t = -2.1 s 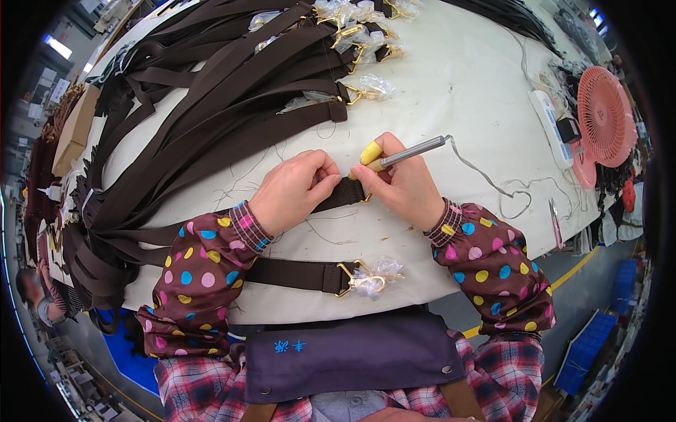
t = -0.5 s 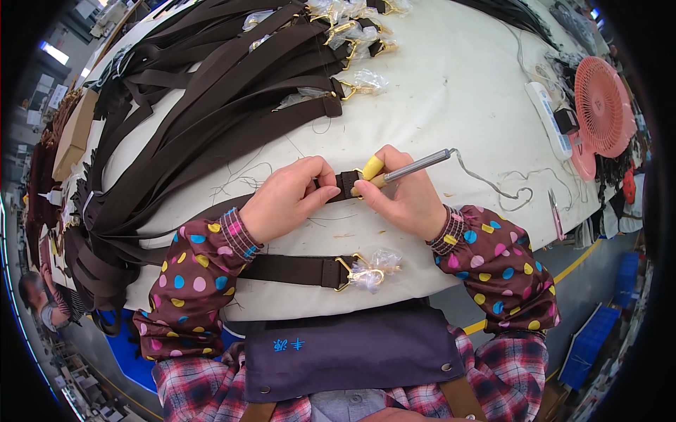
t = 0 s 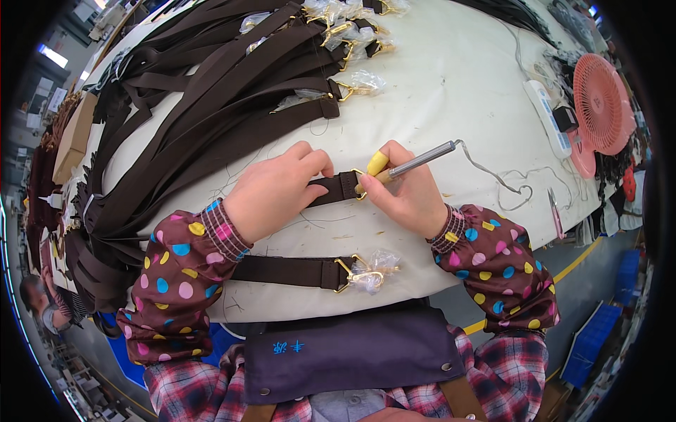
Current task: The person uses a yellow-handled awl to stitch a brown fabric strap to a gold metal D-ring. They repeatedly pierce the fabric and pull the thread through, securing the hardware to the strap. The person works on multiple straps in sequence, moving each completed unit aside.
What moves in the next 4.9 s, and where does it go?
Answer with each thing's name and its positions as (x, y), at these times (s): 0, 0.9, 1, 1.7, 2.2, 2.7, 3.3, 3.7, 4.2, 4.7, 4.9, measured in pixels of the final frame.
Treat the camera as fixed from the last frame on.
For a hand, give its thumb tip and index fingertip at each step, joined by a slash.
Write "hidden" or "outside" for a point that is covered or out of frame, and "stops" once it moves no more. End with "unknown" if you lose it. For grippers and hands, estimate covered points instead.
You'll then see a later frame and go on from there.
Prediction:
yellow and silver corded awl tool: (414, 162) (409, 165) (409, 165) (402, 158) (401, 158) (408, 154) (405, 155) (406, 155) (411, 166) (399, 203) (401, 199)
brown strap with gold ring: (331, 189) (329, 195) (329, 195) (327, 194) (327, 194) (330, 194) (330, 194) (328, 193) (325, 191) (322, 236) (322, 236)
brown strap with gold ring: (301, 114) (301, 114) (301, 114) (301, 114) (301, 114) (301, 114) (301, 114) (301, 114) (301, 114) (301, 114) (261, 128)
left hand: (323, 193)/(323, 178) (339, 190)/(341, 182) (340, 188)/(340, 180) (337, 171)/(330, 168) (335, 173)/(328, 167) (334, 177)/(329, 171) (336, 176)/(331, 169) (336, 175)/(331, 169) (320, 197)/(314, 178) (253, 153)/(255, 135) (250, 119)/(246, 109)
right hand: (361, 180)/(375, 172) (360, 180)/(373, 174) (360, 181)/(373, 174) (354, 172)/(367, 164) (354, 171)/(367, 164) (358, 165)/(372, 160) (357, 166)/(372, 161) (358, 166)/(372, 161) (364, 163)/(371, 155) (377, 190)/(370, 185) (376, 192)/(372, 182)

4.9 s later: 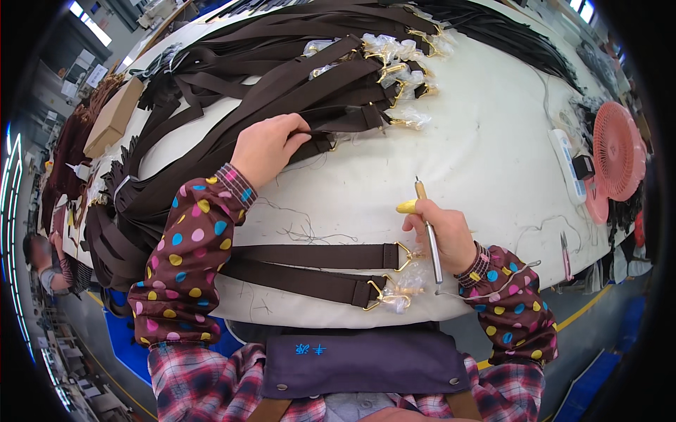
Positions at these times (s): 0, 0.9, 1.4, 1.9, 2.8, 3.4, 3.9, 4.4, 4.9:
yellow and silver corded awl tool: (430, 230) (445, 211) (433, 205) (428, 200) (449, 196) stops
brown strap with gold ring: (308, 148) (371, 216) (361, 215) (363, 209) (379, 211) (377, 213) stops
left hand: (302, 138)/(299, 128) (375, 216)/(378, 206) (367, 217)/(368, 199) (350, 207)/(359, 187) (378, 219)/(376, 211) (380, 215)/(375, 208) (379, 214)/(375, 207) unknown
right hand: (409, 221)/(406, 213) (419, 204)/(425, 188) (404, 217)/(413, 190) (407, 207)/(420, 188) (411, 196)/(407, 185) (401, 209)/(414, 203) stops

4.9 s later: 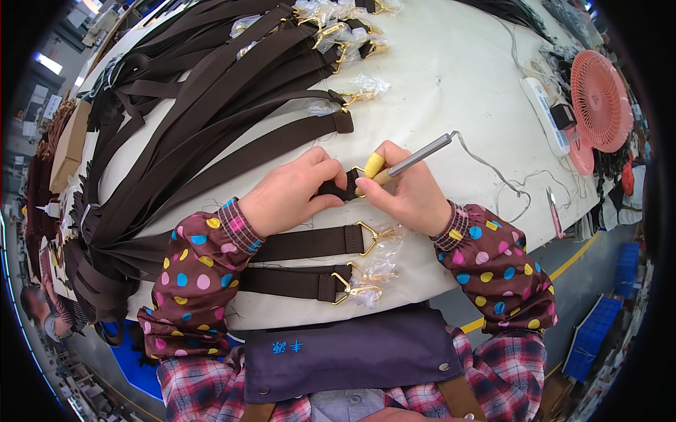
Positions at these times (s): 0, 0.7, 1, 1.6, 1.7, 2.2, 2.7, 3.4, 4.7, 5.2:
left hand: (335, 199)/(336, 185) (336, 192)/(335, 185) (336, 191)/(334, 184) (337, 171)/(330, 167) (337, 171)/(330, 167) (337, 170)/(330, 166) (330, 177)/(326, 168) (330, 176)/(326, 168) (335, 196)/(334, 178) (337, 189)/(330, 181)
right hand: (360, 184)/(374, 175) (356, 185)/(371, 176) (355, 184)/(371, 176) (358, 169)/(372, 161) (357, 169)/(371, 161) (356, 169)/(371, 162) (355, 169)/(369, 162) (351, 169)/(366, 162) (363, 180)/(377, 170) (359, 181)/(373, 171)

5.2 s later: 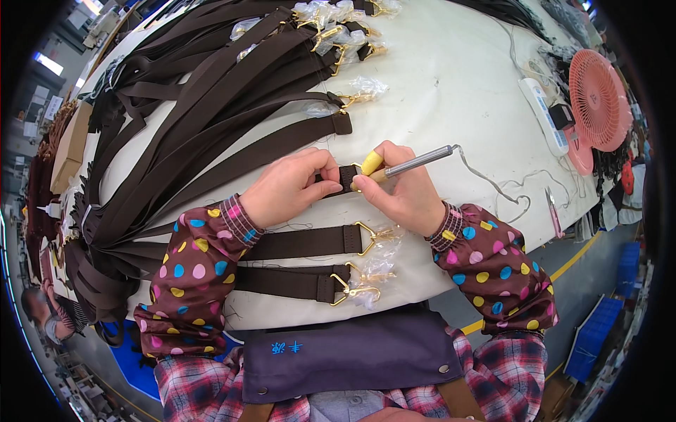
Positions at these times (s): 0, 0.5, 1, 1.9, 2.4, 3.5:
yellow and silver corded awl tool: (410, 165) (408, 164) (415, 159) (405, 151) (402, 152) (410, 157)
left hand: (336, 190)/(329, 182) (337, 189)/(328, 182) (331, 171)/(325, 158) (339, 167)/(332, 163) (339, 172)/(334, 167) (343, 182)/(342, 175)
right hand: (358, 182)/(371, 173) (358, 181)/(371, 172) (361, 172)/(374, 165) (357, 161)/(371, 153) (355, 162)/(370, 152) (360, 176)/(375, 169)

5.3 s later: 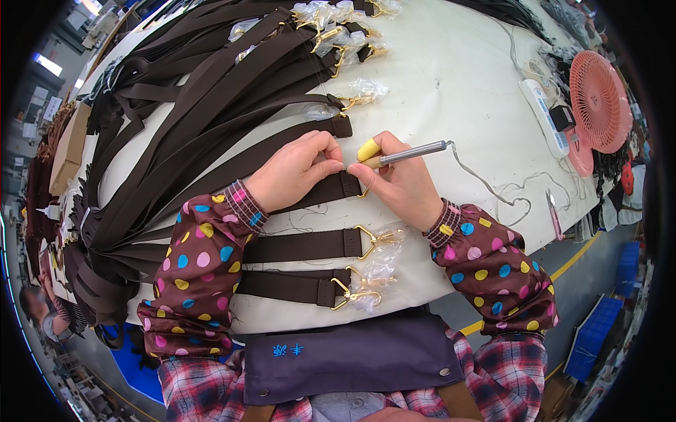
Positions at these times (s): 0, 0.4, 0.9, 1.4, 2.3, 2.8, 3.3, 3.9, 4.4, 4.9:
yellow and silver corded awl tool: (401, 155) (406, 155) (401, 178) (409, 182) (405, 167) (395, 166) (390, 170) (384, 172) (386, 158) (377, 172)
brown strap with gold ring: (331, 189) (330, 187) (340, 187) (324, 230) stops
brown strap with gold ring: (313, 128) (313, 128) (313, 128) (313, 128) (325, 182) (337, 177) (343, 184) (317, 165) (314, 162) (319, 174)
right hand: (350, 170)/(366, 161) (355, 166)/(368, 156) (368, 164)/(366, 150) (370, 175)/(367, 172) (373, 171)/(377, 146) (358, 177)/(377, 141) (363, 181)/(379, 150) (357, 188)/(374, 157) (356, 169)/(376, 140) (353, 184)/(366, 149)

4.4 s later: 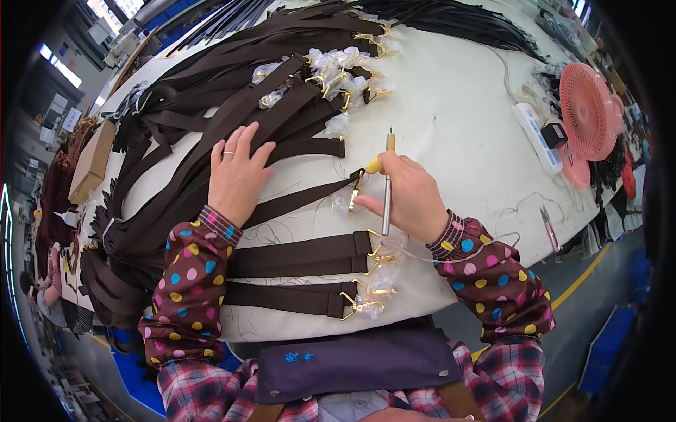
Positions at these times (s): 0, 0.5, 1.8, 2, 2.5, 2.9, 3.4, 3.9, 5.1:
yellow and silver corded awl tool: (388, 186) (380, 199) (423, 170) (421, 177) (413, 181) (410, 183) (411, 180) (406, 182) (404, 174)
brown strap with gold ring: (325, 190) (330, 201) (351, 205) (350, 205) (351, 206) (350, 207) (344, 206) (345, 211) (340, 212)
left hand: (270, 167)/(276, 142) (332, 203)/(327, 199) (358, 211)/(350, 208) (358, 209)/(349, 207) (356, 209)/(344, 203) (353, 209)/(345, 204) (349, 211)/(344, 195) (348, 216)/(341, 206) (341, 192)/(333, 190)
right hand: (362, 196)/(379, 171) (359, 209)/(370, 178) (377, 196)/(387, 191) (374, 201)/(385, 194) (368, 204)/(383, 195) (367, 204)/(382, 195) (366, 204)/(376, 196) (359, 206)/(376, 198) (358, 192)/(373, 185)

